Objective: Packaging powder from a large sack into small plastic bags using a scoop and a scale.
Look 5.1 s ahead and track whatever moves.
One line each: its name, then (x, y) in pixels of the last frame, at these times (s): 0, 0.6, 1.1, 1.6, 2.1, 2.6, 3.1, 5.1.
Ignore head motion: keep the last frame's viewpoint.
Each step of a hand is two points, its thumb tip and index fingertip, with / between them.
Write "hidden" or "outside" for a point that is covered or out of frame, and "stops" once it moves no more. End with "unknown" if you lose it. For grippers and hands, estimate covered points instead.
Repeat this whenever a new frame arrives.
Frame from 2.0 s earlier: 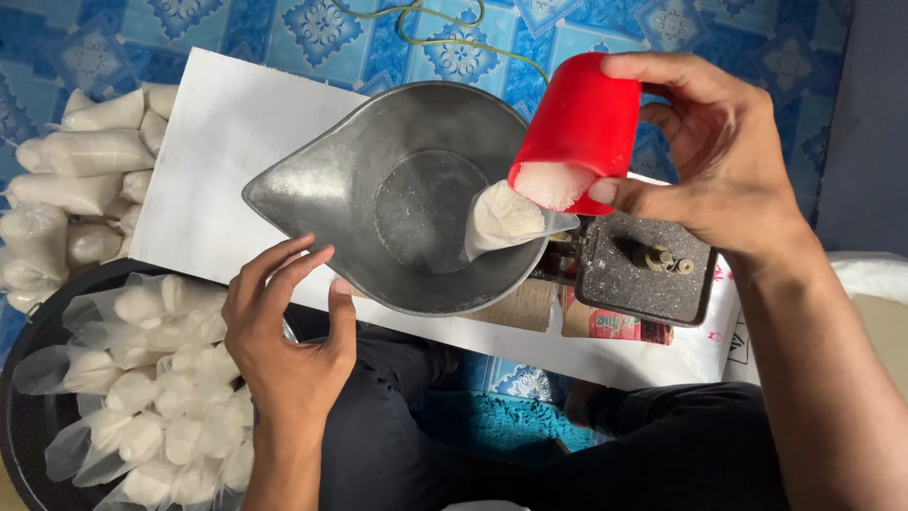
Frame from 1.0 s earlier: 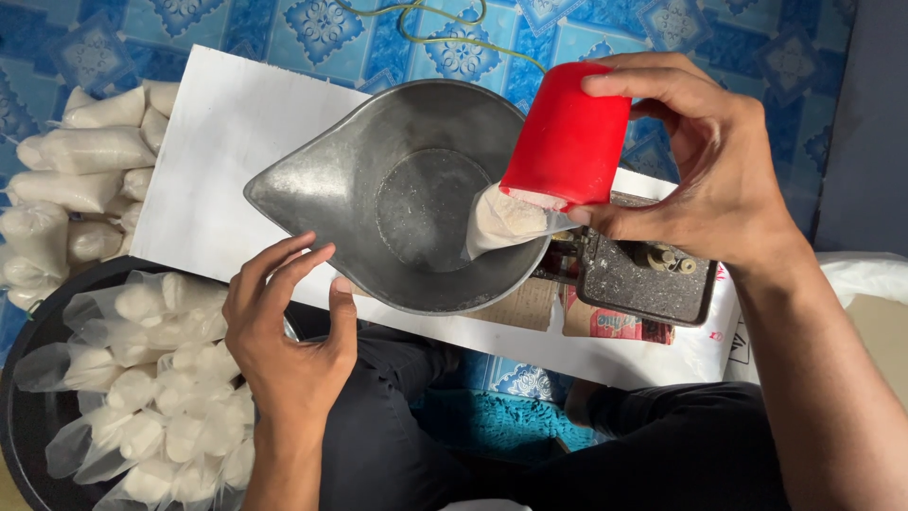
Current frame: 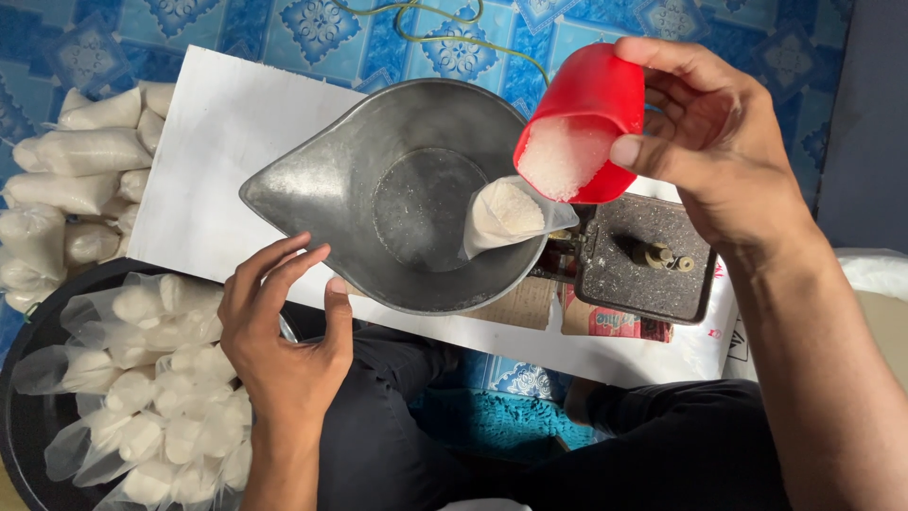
red plastic scoop cup: (582, 125) (582, 127) (580, 130) (570, 130) (567, 132) (567, 131) (597, 128) outside
left hand: (330, 280)/(327, 251) (330, 279)/(326, 251) (329, 279)/(325, 251) (330, 278)/(325, 252) (329, 279)/(325, 251) (328, 278)/(325, 249) (327, 278)/(326, 250) (356, 233)/(353, 264)
right hand: (613, 154)/(625, 55) (619, 154)/(626, 55) (613, 163)/(622, 60) (582, 199)/(603, 72) (580, 205)/(598, 74) (577, 203)/(598, 74) (649, 132)/(637, 58) outside

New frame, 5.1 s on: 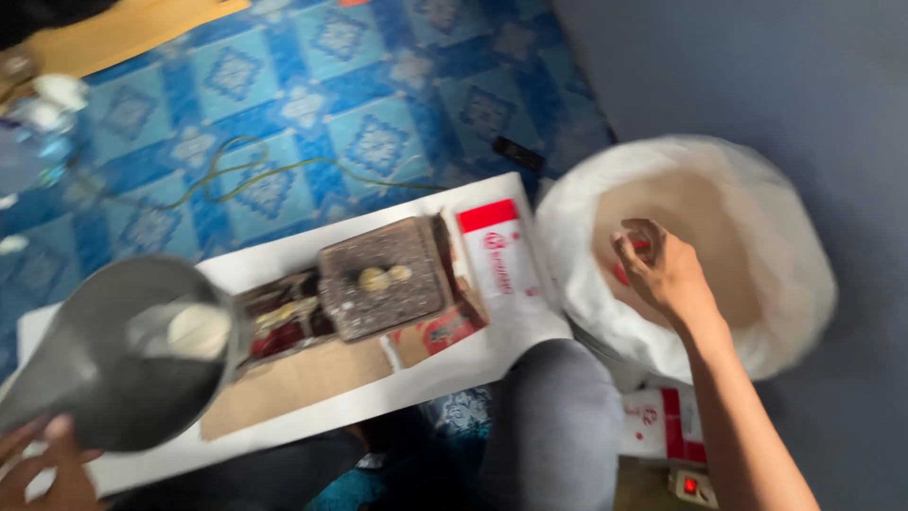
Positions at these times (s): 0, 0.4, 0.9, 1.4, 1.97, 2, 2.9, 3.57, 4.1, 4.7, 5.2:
small clear bag of powder: (191, 332) (191, 332) (209, 326) (135, 362) (80, 400) (80, 399) outside outside outside outside outside
left hand: (53, 419)/(71, 441) (109, 377)/(72, 365) (178, 341)/(159, 321) (71, 365)/(74, 361) (25, 390)/(62, 358) (30, 391)/(64, 358) outside outside outside outside outside
right hand: (615, 237)/(622, 231) (267, 310)/(268, 284) (218, 308)/(224, 288) (153, 312)/(173, 308) (58, 384)/(91, 366) (57, 377)/(87, 360) outside outside outside outside outside

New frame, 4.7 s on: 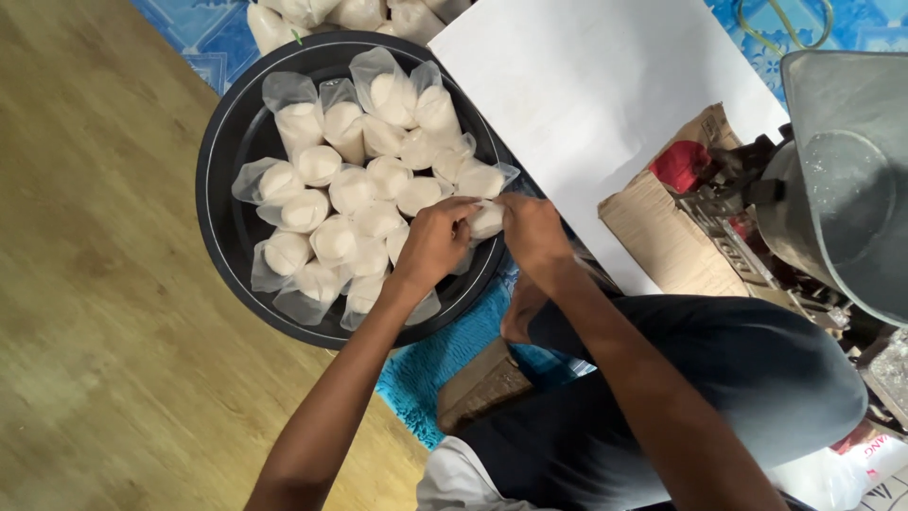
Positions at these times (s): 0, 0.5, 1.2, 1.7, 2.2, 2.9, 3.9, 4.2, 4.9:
left hand: (465, 221)/(481, 207) (473, 224)/(487, 214) (483, 220)/(493, 201) (456, 203)/(448, 183) (680, 230)/(689, 203) outside (883, 491)/outside (882, 484)/outside (871, 495)/(891, 481)
right hand: (506, 209)/(496, 199) (510, 218)/(500, 206) (505, 213)/(505, 204) (543, 189)/(549, 208) outside/(901, 294) outside (854, 481)/(851, 475) (860, 484)/(851, 480) (886, 498)/(883, 493)

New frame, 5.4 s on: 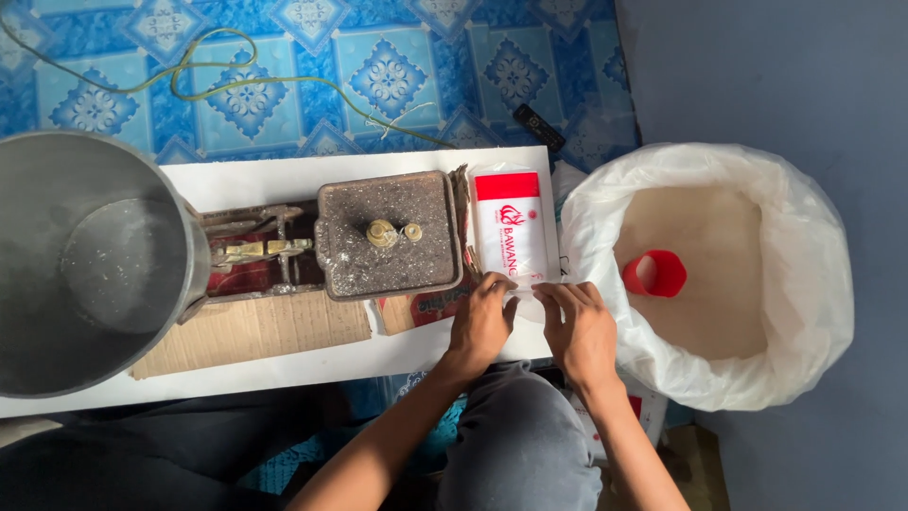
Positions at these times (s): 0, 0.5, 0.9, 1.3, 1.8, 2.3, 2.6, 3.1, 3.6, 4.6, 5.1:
red plastic scoop cup: (654, 274) (654, 274) (654, 274) (654, 274) (654, 274) (654, 274) (654, 274) (654, 274) (664, 272) (667, 240) (668, 282)
small clear plastic bag: (526, 291) (566, 290) (653, 279) (734, 250) (679, 256) (692, 253) (676, 263) (701, 259) (688, 232) (691, 227) (683, 227)
left hand: (516, 304)/(516, 294) (521, 303)/(512, 287) (600, 286)/(592, 264) (714, 230)/(689, 240) (678, 266)/(678, 261) (680, 256)/(685, 259) (681, 267)/(668, 250) (673, 249)/(692, 246) (659, 233)/(692, 215) (667, 233)/(692, 212) (663, 240)/(683, 209)
right hand: (542, 294)/(537, 296) (611, 269)/(616, 276) (756, 265)/(732, 271) (811, 260)/(785, 258) (705, 263)/(703, 263) (721, 245)/(695, 257) (691, 243)/(680, 258) (738, 268)/(729, 261) (684, 274)/(685, 265) (650, 266)/(669, 231) (671, 281)/(681, 260)

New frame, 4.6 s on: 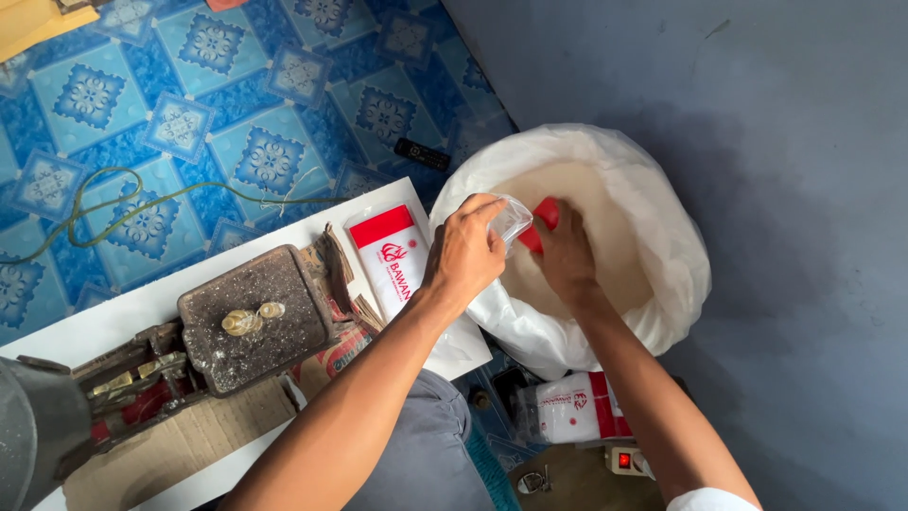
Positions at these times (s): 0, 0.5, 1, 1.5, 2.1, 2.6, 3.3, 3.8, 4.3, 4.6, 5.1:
red plastic scoop cup: (541, 224) (541, 266) (583, 253) (567, 230) (571, 229) (569, 227) (565, 224) (563, 223) (559, 215) (556, 209) (612, 210)
small clear plastic bag: (509, 220) (506, 222) (509, 222) (519, 222) (529, 226) (533, 229) (540, 229) (540, 229) (538, 226) stops
left hand: (490, 233)/(507, 206) (493, 239)/(501, 206) (504, 241)/(506, 204) (518, 241)/(526, 206) (522, 243)/(533, 208) (527, 243)/(537, 208) (536, 246)/(542, 214) (542, 249)/(545, 216) (538, 244)/(546, 223) (533, 240)/(542, 226) (529, 239)/(533, 202)
right hand: (535, 253)/(536, 217) (536, 266)/(546, 242) (604, 238)/(603, 232) (581, 217)/(589, 207) (574, 213)/(584, 213) (563, 205)/(584, 212) (555, 210)/(589, 213) (550, 221)/(588, 206) (536, 231)/(585, 207) (527, 226)/(581, 210) (595, 209)/(643, 204)

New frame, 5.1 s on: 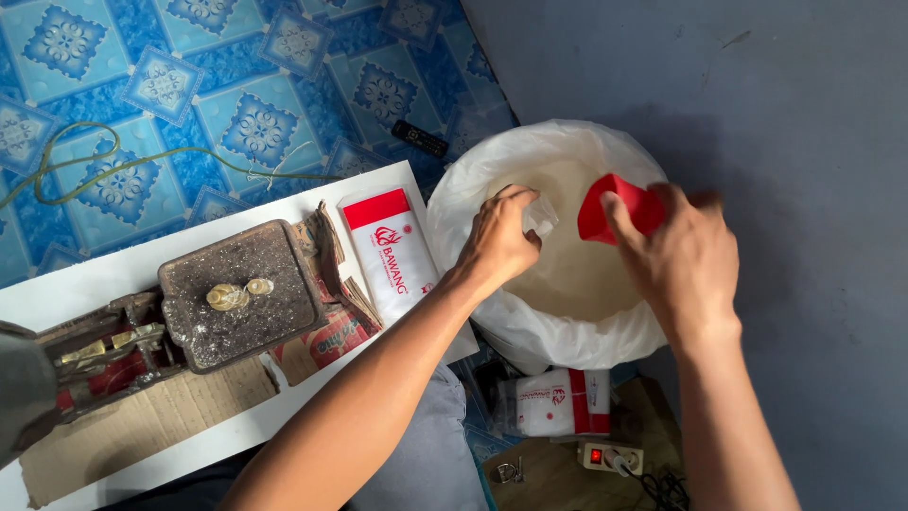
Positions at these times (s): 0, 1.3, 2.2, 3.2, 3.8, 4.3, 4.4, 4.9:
red plastic scoop cup: (617, 210) (565, 259) (565, 259) (570, 230) (549, 266) (587, 252) (592, 247) (580, 216)
left hand: (530, 232)/(537, 195) (518, 232)/(532, 211) (514, 226)/(526, 212) (517, 231)/(526, 202) stops
right hand: (601, 207)/(646, 207) (567, 207)/(569, 213) (575, 225)/(569, 220) (552, 261)/(569, 217) (535, 270)/(551, 244) (610, 237)/(609, 238) (618, 230)/(617, 233) (583, 198)/(606, 209)

